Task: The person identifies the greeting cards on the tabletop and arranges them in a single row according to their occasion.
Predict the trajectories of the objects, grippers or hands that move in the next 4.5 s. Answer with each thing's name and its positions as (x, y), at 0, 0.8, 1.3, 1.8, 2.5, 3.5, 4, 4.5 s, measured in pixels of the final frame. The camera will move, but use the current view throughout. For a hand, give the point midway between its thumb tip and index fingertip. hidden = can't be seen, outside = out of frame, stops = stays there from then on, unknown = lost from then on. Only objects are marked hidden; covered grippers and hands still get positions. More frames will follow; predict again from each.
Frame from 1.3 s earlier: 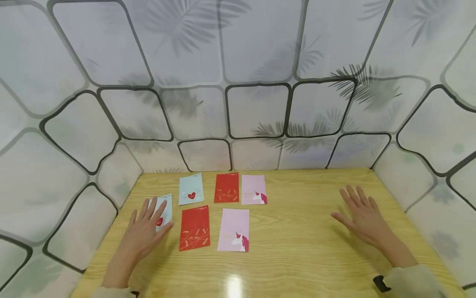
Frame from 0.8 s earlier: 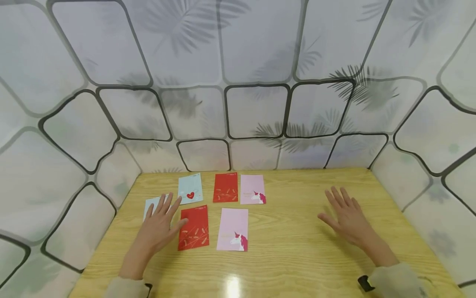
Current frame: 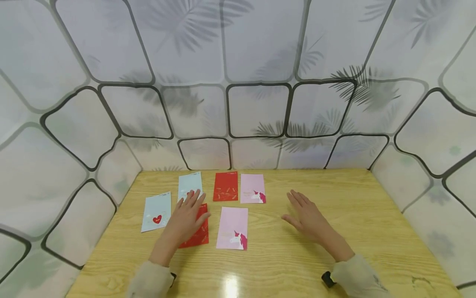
pink unicorn greeting card: (233, 228) (233, 228) (233, 228) (233, 228) (233, 227) (247, 224) (260, 222) (274, 219)
left hand: (207, 204) (221, 203) (225, 210) (225, 214) (225, 212) (235, 203) (247, 200) (260, 196)
right hand: (286, 205) (256, 207) (248, 212) (246, 216) (245, 215) (257, 203) (270, 200) (284, 196)

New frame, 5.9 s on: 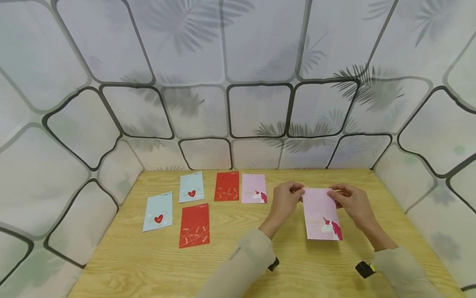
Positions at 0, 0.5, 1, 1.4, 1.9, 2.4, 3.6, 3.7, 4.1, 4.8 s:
pink unicorn greeting card: (321, 214) (330, 216) (335, 226) (336, 230) (336, 230) (335, 231) (340, 229) stops
left hand: (304, 189) (312, 198) (319, 207) (318, 214) (318, 218) (319, 219) (305, 206) (299, 203) (278, 194) (245, 180)
right hand: (328, 189) (337, 194) (342, 202) (341, 208) (341, 212) (341, 213) (338, 208) (336, 206) (320, 196) (289, 185)

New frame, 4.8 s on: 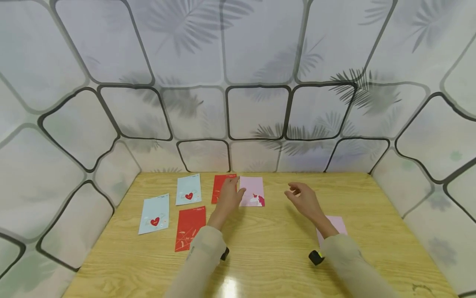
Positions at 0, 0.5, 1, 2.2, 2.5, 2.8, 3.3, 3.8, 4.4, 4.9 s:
pink unicorn greeting card: (252, 191) (252, 191) (252, 191) (252, 191) (252, 191) (253, 189) (258, 186) (266, 188) (281, 195) (292, 206)
left hand: (242, 183) (237, 181) (240, 186) (242, 193) (242, 194) (244, 185) (248, 167) (256, 166) (269, 171) (278, 182)
right hand: (287, 188) (271, 181) (263, 177) (260, 180) (263, 177) (264, 175) (270, 169) (278, 169) (294, 174) (301, 183)

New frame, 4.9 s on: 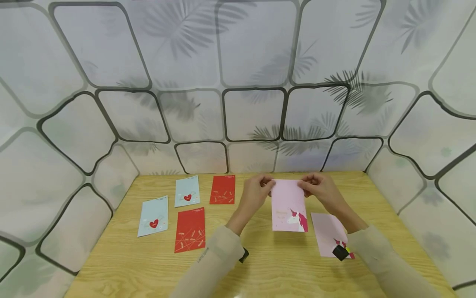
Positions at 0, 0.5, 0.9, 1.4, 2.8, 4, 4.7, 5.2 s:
pink unicorn greeting card: (289, 205) (292, 215) (292, 220) (294, 225) (295, 228) (292, 224) stops
left hand: (275, 181) (278, 191) (279, 197) (281, 203) (279, 211) (278, 208) (263, 199) (246, 195)
right hand: (298, 182) (302, 192) (302, 198) (302, 204) (302, 210) (304, 207) (298, 200) (281, 196)

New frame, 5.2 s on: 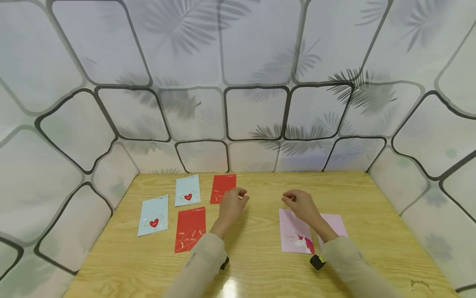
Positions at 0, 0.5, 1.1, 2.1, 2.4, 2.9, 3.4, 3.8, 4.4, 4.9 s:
left hand: (248, 195) (225, 187) (212, 179) (209, 175) (210, 177) (213, 179) (213, 181) (212, 180) (216, 174) (218, 170)
right hand: (282, 196) (263, 192) (247, 193) (237, 186) (234, 185) (234, 189) (231, 197) (231, 197) (230, 195) (237, 179)

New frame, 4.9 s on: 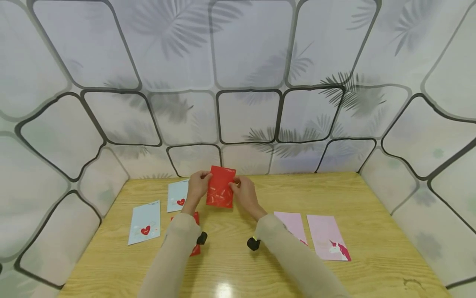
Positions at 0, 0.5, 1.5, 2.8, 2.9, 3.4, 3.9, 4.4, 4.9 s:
red greeting card with gold pattern: (221, 187) (222, 190) (232, 193) (249, 204) (251, 207) (259, 213) (263, 219) (260, 226) (258, 227)
left hand: (212, 173) (213, 176) (221, 180) (236, 180) (238, 182) (246, 188) (249, 194) (247, 201) (245, 203)
right hand: (231, 182) (236, 175) (244, 174) (262, 182) (263, 183) (270, 189) (273, 196) (269, 202) (267, 204)

